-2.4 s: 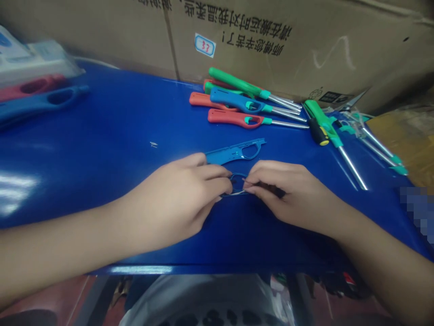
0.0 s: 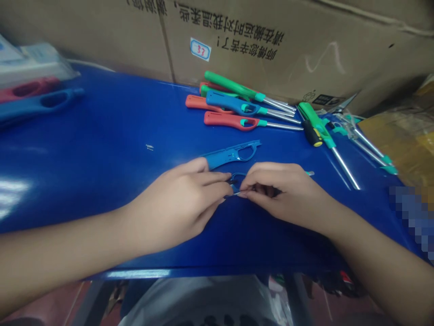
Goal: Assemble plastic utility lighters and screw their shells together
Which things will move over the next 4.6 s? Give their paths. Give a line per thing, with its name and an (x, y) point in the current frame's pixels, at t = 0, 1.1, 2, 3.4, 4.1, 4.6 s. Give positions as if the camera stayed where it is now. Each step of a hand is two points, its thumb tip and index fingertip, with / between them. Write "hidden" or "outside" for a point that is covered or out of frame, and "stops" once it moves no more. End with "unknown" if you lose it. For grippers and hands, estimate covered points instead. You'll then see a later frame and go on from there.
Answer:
left hand: (223, 197)/(234, 196) (219, 194)/(231, 194) (217, 196)/(229, 194) (216, 194)/(227, 189) (218, 192)/(228, 190) (221, 194)/(234, 184)
right hand: (246, 191)/(243, 195) (255, 198)/(247, 196) (309, 128)/(309, 122) (339, 118)/(341, 120) (269, 163)/(264, 157) (266, 178)/(263, 163)

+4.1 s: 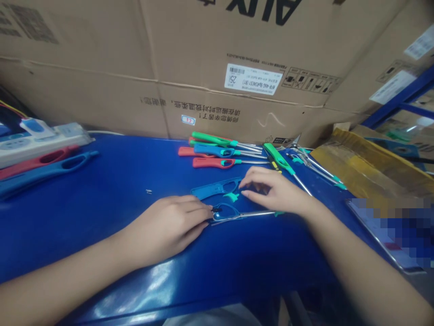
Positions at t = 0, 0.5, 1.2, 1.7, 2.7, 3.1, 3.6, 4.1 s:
open blue lighter body with metal nozzle: (224, 213) (225, 214) (225, 213) (223, 215) (220, 220) (217, 221) (217, 222) (222, 221)
small green plastic trigger: (233, 197) (233, 197) (233, 197) (230, 206) (222, 216) (220, 216) (220, 217) (223, 219)
left hand: (207, 222)/(216, 220) (209, 223)/(220, 214) (210, 218)/(217, 211) (211, 224)/(217, 212) (212, 227)/(216, 215) (211, 229)/(216, 217) (209, 226)/(217, 212) (201, 231)/(217, 215)
right hand: (244, 193)/(240, 189) (246, 206)/(242, 194) (254, 183)/(250, 183) (237, 210)/(239, 212) (234, 213)/(231, 221) (236, 214)/(230, 218) (236, 219)/(236, 229) (240, 220)/(228, 221)

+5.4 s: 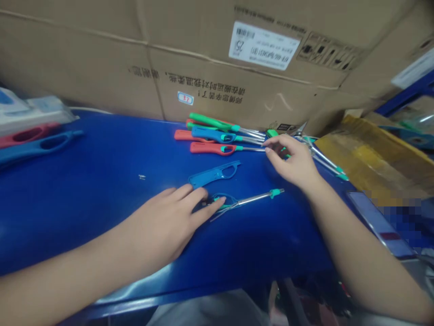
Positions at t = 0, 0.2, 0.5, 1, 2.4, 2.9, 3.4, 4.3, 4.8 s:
open blue lighter body with metal nozzle: (224, 203) (225, 202) (225, 201) (225, 202) (215, 208) (219, 204) stops
left hand: (191, 220)/(225, 202) (190, 216)/(220, 197) (191, 213)/(219, 196) (198, 212)/(221, 196) (217, 186)/(203, 199) (218, 199)/(211, 197) (217, 200)/(214, 198) stops
right hand: (269, 151)/(264, 147) (290, 144)/(292, 137) (301, 147)/(307, 143) (302, 141)/(309, 135) (225, 221)/(222, 221) (216, 202)/(224, 200) (219, 202)/(221, 204) (219, 196)/(221, 199) (220, 198)/(222, 200)

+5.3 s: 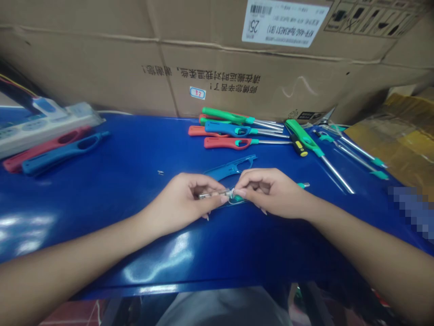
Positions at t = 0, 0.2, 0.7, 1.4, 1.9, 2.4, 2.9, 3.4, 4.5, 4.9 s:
left hand: (231, 199)/(229, 196) (232, 199)/(231, 197) (234, 199)/(231, 197) (232, 195)/(232, 192) (234, 197)/(232, 193) (233, 195)/(231, 192) (233, 195)/(231, 193) (232, 195)/(231, 190) (216, 203)/(217, 199) (214, 202)/(218, 202)
right hand: (236, 194)/(236, 197) (236, 193)/(237, 198) (232, 194)/(238, 197) (232, 192)/(236, 193) (232, 190)/(239, 192) (231, 194)/(239, 190) (231, 191)/(236, 193) (233, 183)/(239, 193) (239, 185)/(234, 184) (236, 198)/(224, 192)

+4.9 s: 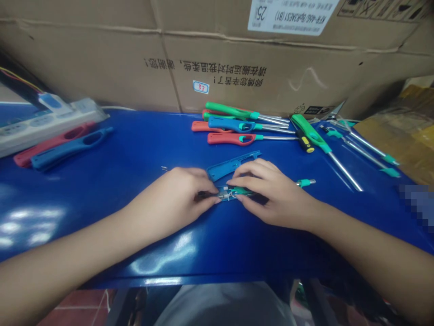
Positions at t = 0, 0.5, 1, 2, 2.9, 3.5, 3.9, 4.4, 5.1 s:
clear lighter fuel tank with valve: (216, 196) (221, 199) (221, 200) (221, 201) (223, 208) stops
left hand: (218, 198)/(221, 198) (222, 203)/(223, 204) (221, 202)/(218, 206) (219, 204)/(217, 206) (220, 212)/(222, 212) stops

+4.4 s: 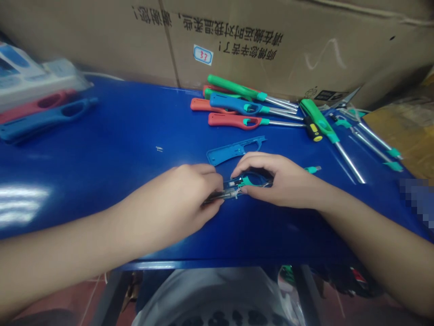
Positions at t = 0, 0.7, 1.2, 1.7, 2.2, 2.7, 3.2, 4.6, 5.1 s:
open blue lighter body with metal nozzle: (245, 183) (243, 184) (245, 183) (245, 184) (245, 184) (240, 183) (238, 183) (239, 174) (240, 174)
small green plastic trigger: (245, 181) (245, 183) (245, 180) (246, 180) (246, 181) (241, 180) hidden (237, 173) (237, 173)
left hand: (217, 198)/(219, 200) (218, 197)/(220, 199) (222, 195)/(227, 196) (222, 195)/(225, 198) (220, 193)/(223, 195) (214, 189)/(219, 190) (214, 188)/(218, 191) (222, 186)/(234, 184) (222, 185)/(236, 184)
right hand: (246, 188)/(233, 180) (246, 181)/(234, 178) (239, 184)/(231, 180) (237, 184)/(231, 181) (246, 188)/(237, 187) (238, 189)/(233, 182) (238, 187)/(232, 185) (248, 180)/(250, 179) (256, 175)/(250, 177)

